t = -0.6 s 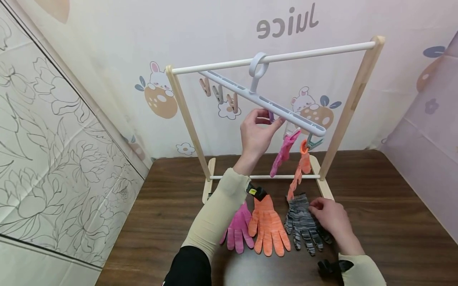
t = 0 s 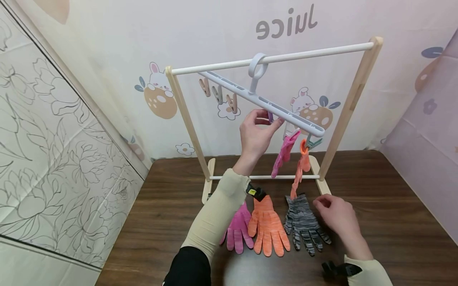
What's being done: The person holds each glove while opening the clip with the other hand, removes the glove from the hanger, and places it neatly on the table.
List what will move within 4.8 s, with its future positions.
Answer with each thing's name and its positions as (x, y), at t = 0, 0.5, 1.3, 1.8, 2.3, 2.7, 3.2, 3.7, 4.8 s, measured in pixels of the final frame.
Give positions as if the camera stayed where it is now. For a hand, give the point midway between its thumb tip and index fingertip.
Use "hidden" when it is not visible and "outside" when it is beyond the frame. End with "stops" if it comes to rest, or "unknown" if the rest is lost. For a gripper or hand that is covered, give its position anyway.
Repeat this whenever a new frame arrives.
left hand: (284, 116) (284, 117) (284, 117) (285, 118) (285, 118) (286, 118) (286, 119) (286, 119) (289, 128)
right hand: (325, 203) (334, 192) (320, 183) (304, 177) (294, 169) (291, 163) (289, 159) (292, 157) (295, 160)

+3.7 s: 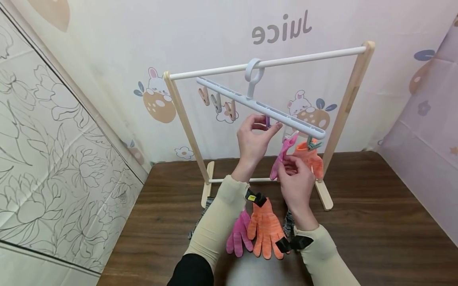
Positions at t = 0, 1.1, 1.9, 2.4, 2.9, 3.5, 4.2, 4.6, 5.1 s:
pink knit glove: (282, 155) (281, 160) (277, 178) (278, 177) (281, 173) (281, 171) (280, 173) (278, 180) (275, 192)
left hand: (282, 122) (286, 130) (300, 131) stops
right hand: (289, 159) (292, 162) (291, 165) (291, 164) (294, 161) (294, 162) (293, 166) (293, 171) (289, 186)

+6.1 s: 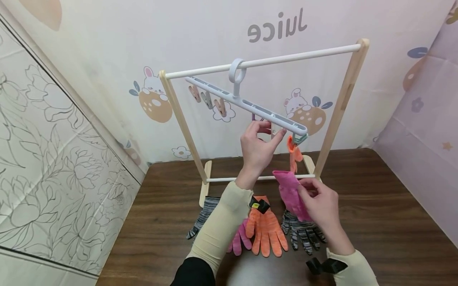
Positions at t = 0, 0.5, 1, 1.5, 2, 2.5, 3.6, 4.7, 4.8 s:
pink knit glove: (291, 195) (305, 195) (321, 199) (335, 208) (336, 216) (334, 218) (329, 218) (335, 220) (335, 220)
right hand: (307, 185) (325, 182) (338, 185) (345, 191) (345, 197) (352, 200) (349, 203) (327, 187) (324, 185)

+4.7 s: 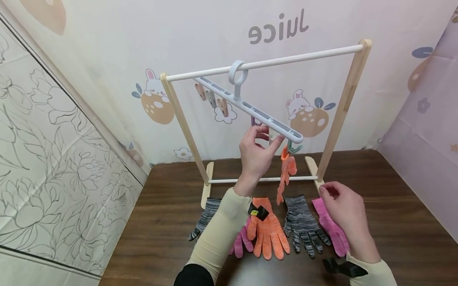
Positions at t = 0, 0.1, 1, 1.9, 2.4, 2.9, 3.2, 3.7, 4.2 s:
orange knit glove: (286, 172) (286, 172) (286, 172) (284, 173) (284, 175) (284, 177) (284, 180) (281, 188) (280, 189)
left hand: (284, 132) (285, 132) (287, 131) (286, 132) (283, 134) (288, 144) (297, 148) (303, 147) (302, 146)
right hand: (330, 189) (326, 187) (299, 174) (298, 174) (298, 177) (297, 178) (294, 179) (290, 181) (291, 180)

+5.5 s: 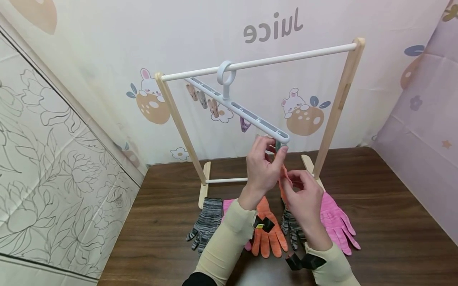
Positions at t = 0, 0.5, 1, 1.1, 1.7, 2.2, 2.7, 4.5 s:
orange knit glove: (284, 184) (284, 184) (286, 186) (287, 186) (299, 187) (322, 189) (344, 193) hidden
right hand: (293, 177) (294, 179) (298, 181) (300, 181) (315, 180) (340, 178) (364, 179) unknown

